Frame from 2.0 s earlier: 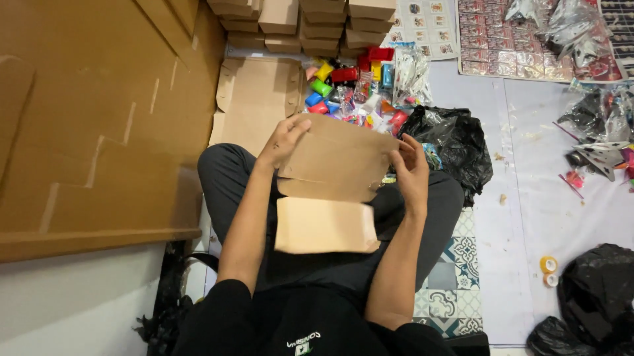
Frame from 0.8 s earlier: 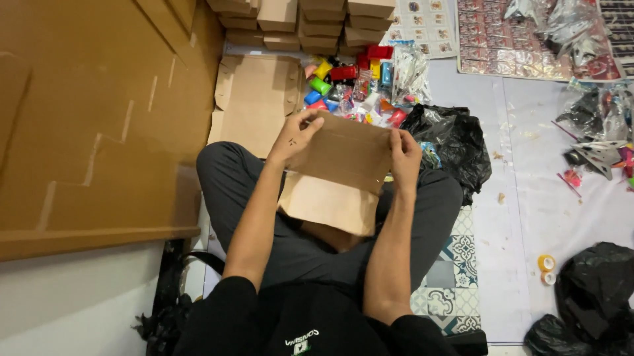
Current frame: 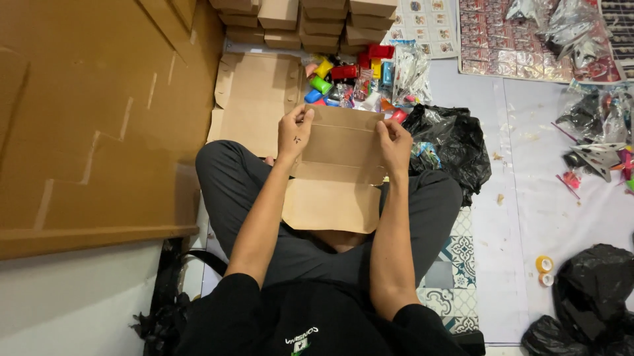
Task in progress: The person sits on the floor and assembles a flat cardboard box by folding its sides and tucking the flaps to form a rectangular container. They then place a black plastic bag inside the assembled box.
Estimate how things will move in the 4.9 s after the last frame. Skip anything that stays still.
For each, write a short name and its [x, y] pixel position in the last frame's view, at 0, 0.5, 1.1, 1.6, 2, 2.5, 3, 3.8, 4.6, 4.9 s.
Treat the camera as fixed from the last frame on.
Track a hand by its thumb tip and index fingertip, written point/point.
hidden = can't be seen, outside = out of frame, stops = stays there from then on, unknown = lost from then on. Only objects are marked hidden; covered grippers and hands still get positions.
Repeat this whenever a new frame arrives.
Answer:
brown cardboard folding box: [337, 172] [338, 169] [334, 175] [336, 173] [338, 173] [339, 166] [340, 153] [351, 141] [352, 137] [355, 136]
left hand: [312, 111]/[312, 107] [307, 117]/[311, 109] [322, 119]/[311, 121] [319, 123]/[318, 123] [316, 124]/[317, 138] [315, 128]/[316, 132] [312, 130]/[308, 122] [329, 143]/[323, 128] [325, 130]/[327, 126] [321, 129]/[321, 124]
right hand: [378, 125]/[376, 124] [386, 125]/[383, 122] [372, 147]/[365, 145] [371, 138]/[369, 147] [376, 138]/[370, 144] [368, 148]/[365, 149] [402, 142]/[376, 144] [384, 146]/[386, 138] [383, 145]/[387, 138] [389, 142]/[388, 136]

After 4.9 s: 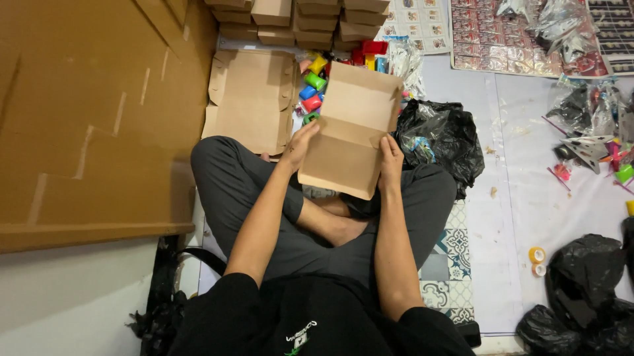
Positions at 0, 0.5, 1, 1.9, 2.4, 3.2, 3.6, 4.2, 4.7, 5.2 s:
brown cardboard folding box: [352, 132] [342, 124] [341, 139] [343, 151] [334, 150] [333, 164] [333, 163] [335, 164] stops
left hand: [317, 125]/[317, 120] [314, 122]/[311, 112] [308, 129]/[306, 117] [302, 117]/[308, 123] [307, 118]/[289, 104] [317, 122]/[322, 95] [313, 115]/[311, 109] [311, 126]/[318, 114] [310, 114]/[307, 111] [322, 118]/[321, 118]
right hand: [385, 138]/[384, 132] [377, 143]/[374, 136] [376, 140]/[370, 152] [386, 137]/[379, 144] [368, 146]/[368, 154] [349, 108]/[347, 90] [325, 100]/[319, 94] [327, 103]/[325, 97] [327, 106]/[333, 100] [331, 117]/[335, 113]

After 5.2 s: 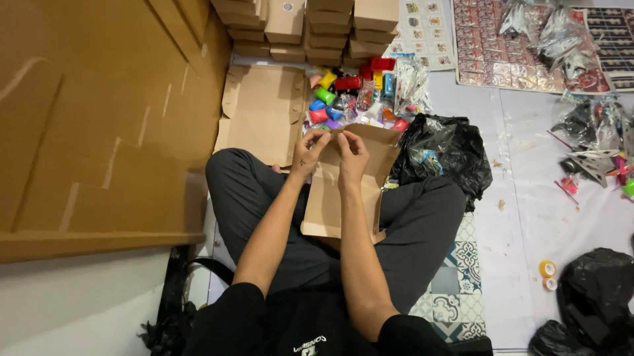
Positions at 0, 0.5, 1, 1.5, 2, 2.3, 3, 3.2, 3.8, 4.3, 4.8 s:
left hand: [331, 135]/[331, 135] [333, 136]/[331, 136] [331, 136]/[327, 140] [333, 139]/[330, 141] [330, 138]/[331, 142] [332, 139]/[334, 139] [327, 138]/[332, 129] [327, 136]/[330, 129] [328, 137]/[332, 122] [310, 135]/[317, 127] [318, 135]/[323, 126]
right hand: [340, 134]/[344, 131] [340, 138]/[343, 134] [337, 141]/[341, 137] [338, 141]/[341, 136] [340, 143]/[343, 135] [339, 143]/[343, 136] [332, 140]/[339, 136] [332, 138]/[330, 140] [327, 151]/[325, 135] [375, 131]/[393, 111] [379, 153]/[388, 135]

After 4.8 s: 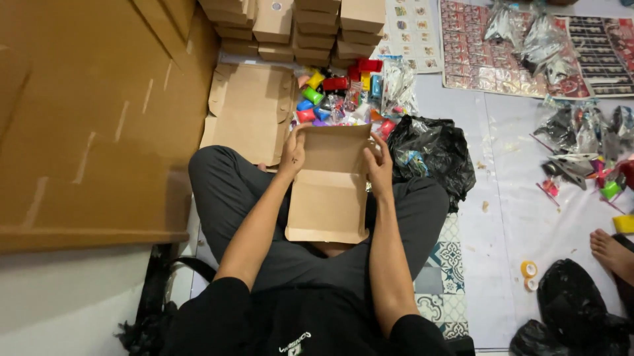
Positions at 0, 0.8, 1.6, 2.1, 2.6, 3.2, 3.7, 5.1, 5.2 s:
brown cardboard folding box: [330, 181] [333, 175] [329, 175] [328, 176] [329, 175] [330, 174] [327, 173] [324, 164] [321, 162]
left hand: [303, 133]/[309, 123] [387, 137]/[374, 114] [366, 139]/[363, 134] [373, 145]/[351, 135] [374, 145]/[369, 143] [372, 142]/[371, 142] [367, 142]/[370, 140] [380, 141]/[370, 143] [378, 140]/[368, 142]
right hand: [364, 150]/[373, 132] [379, 146]/[379, 143] [376, 146]/[378, 147] [375, 145]/[377, 144] [373, 146]/[375, 145] [376, 145]/[377, 144] [378, 144]/[378, 142] [364, 154]/[373, 138] [357, 159]/[371, 138]

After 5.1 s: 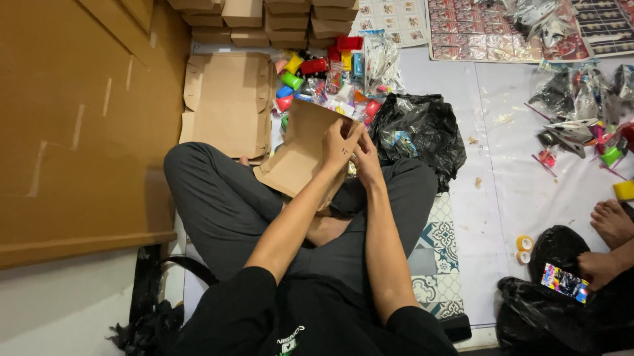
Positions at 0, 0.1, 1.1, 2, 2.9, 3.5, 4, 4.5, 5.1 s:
brown cardboard folding box: [308, 154] [305, 152] [356, 123] [313, 114] [301, 110] stops
left hand: [363, 126]/[354, 130] [361, 125]/[352, 129] [294, 124]/[284, 117] [306, 142]/[287, 129] [323, 150]/[322, 152] [317, 146]/[313, 151] [318, 146]/[316, 152] [319, 146]/[320, 151] [322, 150]/[323, 149]
right hand: [349, 141]/[358, 123] [342, 147]/[357, 123] [404, 132]/[393, 124] [340, 140]/[351, 133] [336, 139]/[339, 141] [325, 145]/[332, 142] [323, 147]/[330, 144] stops

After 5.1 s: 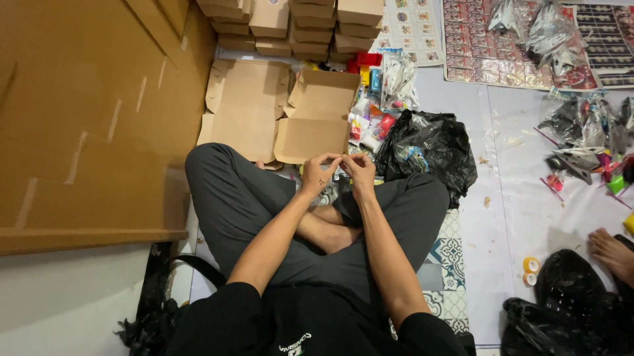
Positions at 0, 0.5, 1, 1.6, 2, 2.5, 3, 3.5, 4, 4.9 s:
left hand: [340, 158]/[341, 157] [341, 157]/[343, 156] [339, 156]/[342, 153] [346, 153]/[347, 148] [346, 149]/[348, 144] [348, 149]/[349, 144] [348, 150]/[349, 145] [352, 152]/[347, 154] [349, 156]/[342, 161] [345, 151]/[344, 148]
right hand: [341, 155]/[348, 156] [343, 155]/[351, 154] [343, 157]/[351, 156] [349, 153]/[355, 151] [352, 151]/[354, 152] [350, 153]/[355, 152] [350, 151]/[355, 148] [355, 151]/[356, 149] [350, 153]/[353, 147] [362, 148]/[363, 146]

